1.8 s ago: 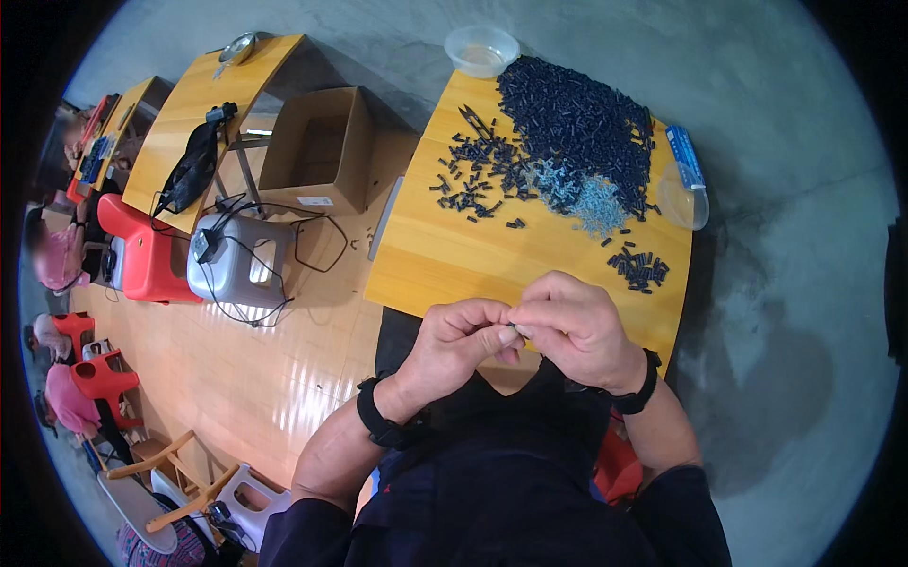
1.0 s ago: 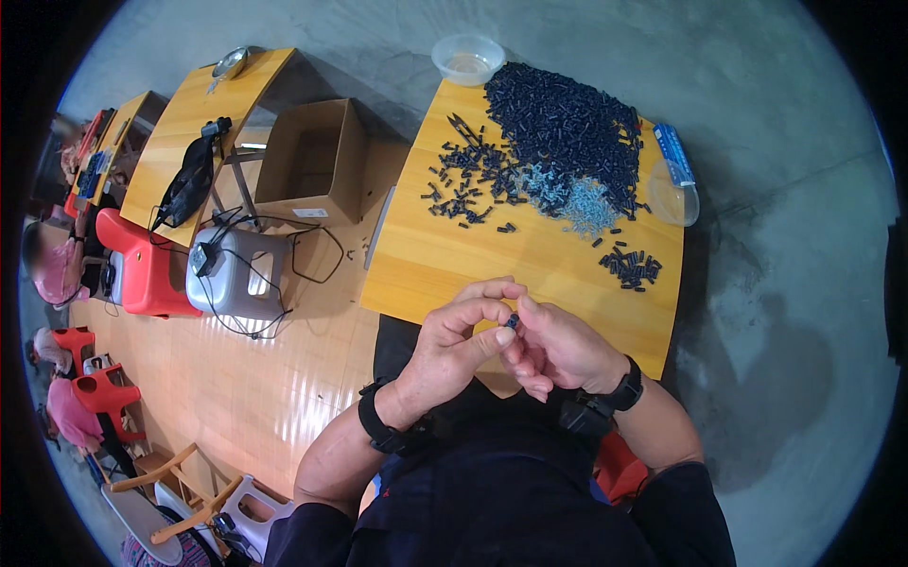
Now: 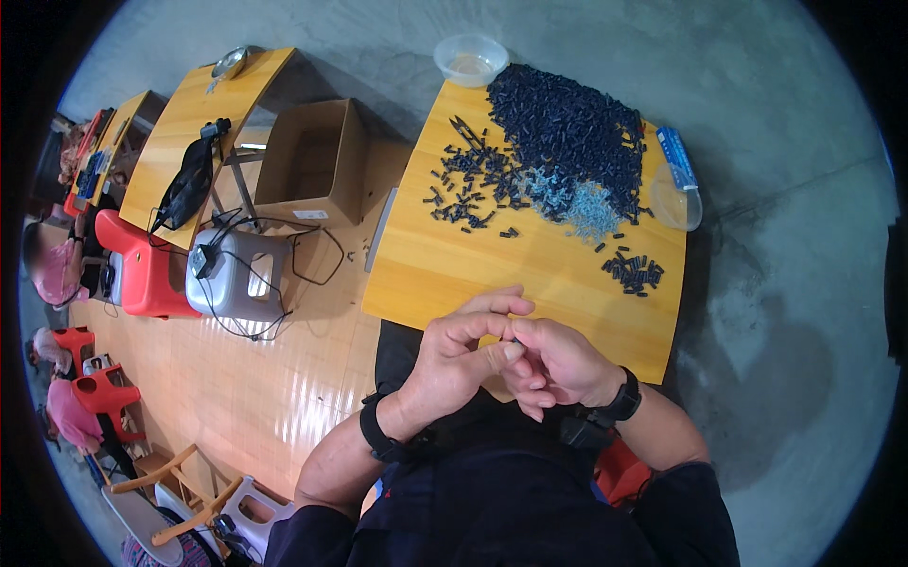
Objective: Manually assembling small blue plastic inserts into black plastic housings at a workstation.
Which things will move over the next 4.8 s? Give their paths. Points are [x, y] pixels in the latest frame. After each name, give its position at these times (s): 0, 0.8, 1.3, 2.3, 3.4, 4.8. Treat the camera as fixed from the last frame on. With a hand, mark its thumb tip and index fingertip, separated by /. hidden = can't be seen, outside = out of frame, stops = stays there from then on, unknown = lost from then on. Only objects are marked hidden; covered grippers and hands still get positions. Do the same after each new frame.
black plastic housing: [516, 344] [508, 329] [504, 321] hidden hidden hidden
left hand: [516, 349]/[528, 334] [493, 346]/[503, 339] [501, 330]/[509, 321] outside [462, 289]/[461, 286] [480, 317]/[481, 316]
right hand: [517, 309]/[529, 365] [487, 325]/[492, 357] [517, 299]/[502, 349] [538, 260]/[541, 249] [510, 234]/[518, 234] [488, 308]/[480, 312]

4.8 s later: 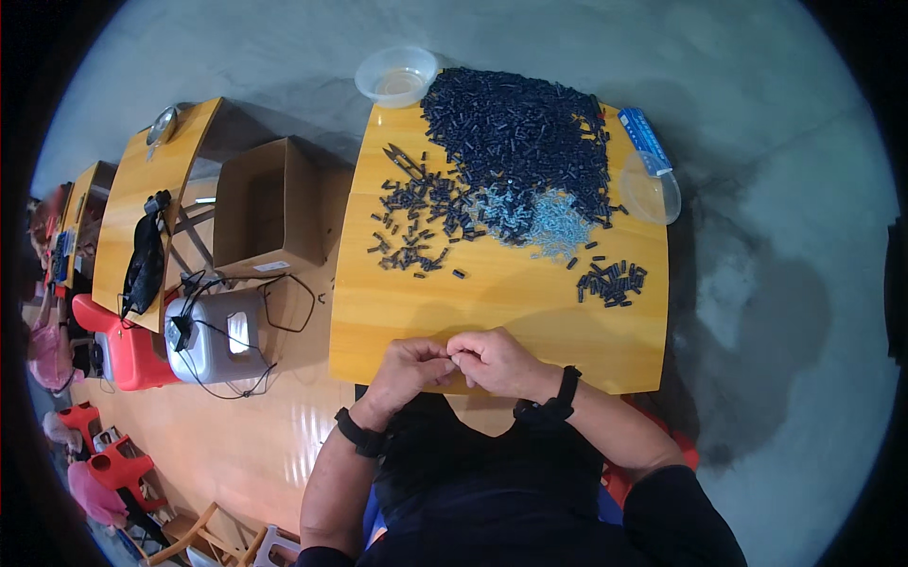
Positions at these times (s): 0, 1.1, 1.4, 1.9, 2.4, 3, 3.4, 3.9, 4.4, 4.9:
black plastic housing: hidden [444, 345] [437, 341] [436, 343] [437, 341] [439, 338] [461, 362] [474, 399] [476, 408] hidden
small blue plastic insert: hidden hidden hidden hidden hidden hidden [486, 339] [485, 383] [481, 401] hidden
left hand: [452, 362]/[453, 360] [443, 353]/[443, 346] [437, 349]/[441, 340] [433, 348]/[437, 340] [435, 348]/[439, 339] [436, 342]/[440, 336] [455, 361]/[464, 352] [466, 390]/[475, 377] [469, 400]/[477, 386] [480, 407]/[487, 397]
right hand: [458, 354]/[451, 359] [535, 270]/[536, 256] [536, 274]/[536, 263] [536, 268]/[537, 265] [526, 270]/[527, 266] [513, 266]/[519, 270] [497, 336]/[491, 341] [497, 383]/[493, 384] [497, 397]/[488, 401] [490, 415]/[487, 411]

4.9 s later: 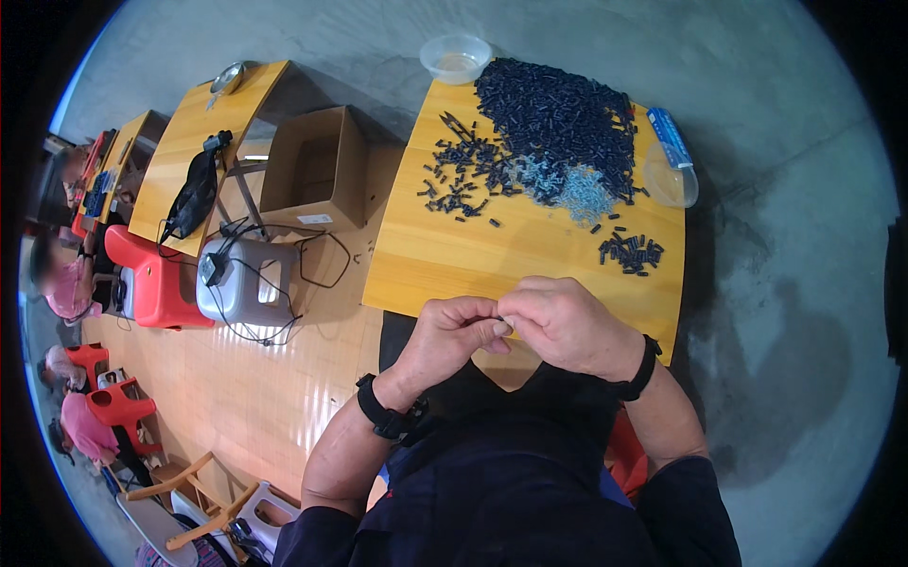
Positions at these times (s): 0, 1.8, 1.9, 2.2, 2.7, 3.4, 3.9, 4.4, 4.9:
black plastic housing: hidden [498, 295] [498, 294] [493, 301] [483, 299] [472, 297] [469, 277] [501, 292] [511, 305]
black plastic mating piece: hidden hidden hidden hidden hidden hidden [497, 232] [534, 266] [525, 297]
small blue plastic insert: hidden [500, 293] [500, 292] [494, 293] [484, 294] [473, 296] [471, 276] [502, 291] [511, 303]
left hand: [503, 325]/[510, 318] [494, 301]/[503, 296] [495, 302]/[502, 296] [490, 309]/[500, 301] [485, 315]/[493, 310] [469, 304]/[476, 298] [467, 286]/[473, 277] [498, 303]/[506, 294] [510, 314]/[520, 306]
right hand: [513, 321]/[510, 317] [513, 299]/[505, 287] [513, 299]/[506, 288] [510, 304]/[500, 297] [493, 314]/[490, 305] [466, 229]/[467, 225] [507, 227]/[499, 223] [547, 266]/[537, 260] [539, 300]/[530, 294]

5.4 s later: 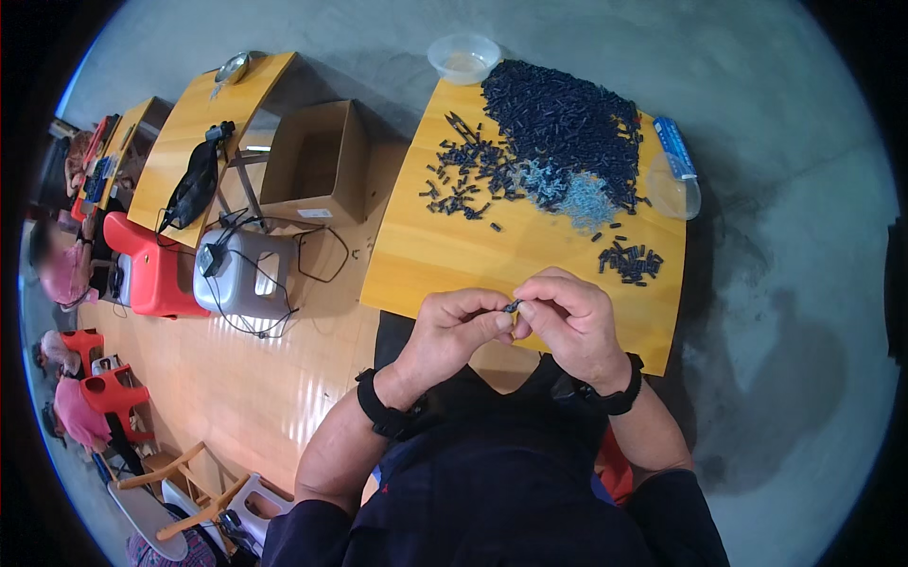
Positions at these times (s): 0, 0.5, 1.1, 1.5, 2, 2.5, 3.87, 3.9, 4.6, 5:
black plastic housing: [508, 308] [509, 307] [516, 298] [521, 292] [526, 306] hidden [589, 270] [594, 266] [601, 271] [601, 271]
black plastic housing: [495, 225] [495, 225] [495, 225] [495, 225] [495, 225] [495, 225] [495, 225] [495, 225] [495, 225] [491, 247]
black plastic mating piece: [515, 303] [512, 307] [517, 299] [521, 292] [526, 306] hidden [588, 267] [593, 263] [600, 268] [600, 268]
left hand: [507, 318]/[517, 315] [510, 317]/[516, 317] [516, 319]/[526, 319] [518, 311]/[524, 298] [522, 322]/[538, 309] [523, 339]/[538, 319] [490, 308]/[489, 290] [485, 307]/[484, 291] [463, 294]/[467, 292] [466, 280]/[471, 281]
right hand: [528, 306]/[519, 300] [526, 304]/[516, 299] [532, 312]/[516, 303] [557, 265]/[532, 303] [532, 282]/[534, 346] [511, 303]/[525, 354] [574, 278]/[583, 276] [582, 274]/[590, 271] [507, 239]/[514, 238] [493, 254]/[497, 255]

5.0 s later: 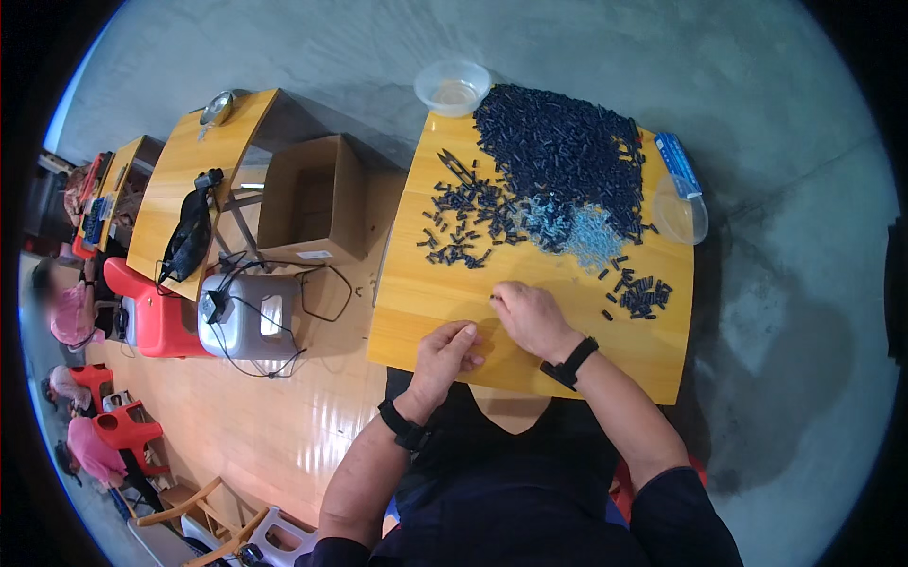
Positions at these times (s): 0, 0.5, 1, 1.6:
black plastic housing: [495, 296] [493, 359] [484, 352] [481, 343]
left hand: [471, 330]/[477, 328] [490, 363]/[493, 363] [477, 356]/[483, 354] [475, 350]/[481, 346]
right hand: [498, 301]/[502, 301] [498, 367]/[497, 361] [547, 316]/[549, 318] [576, 285]/[581, 284]

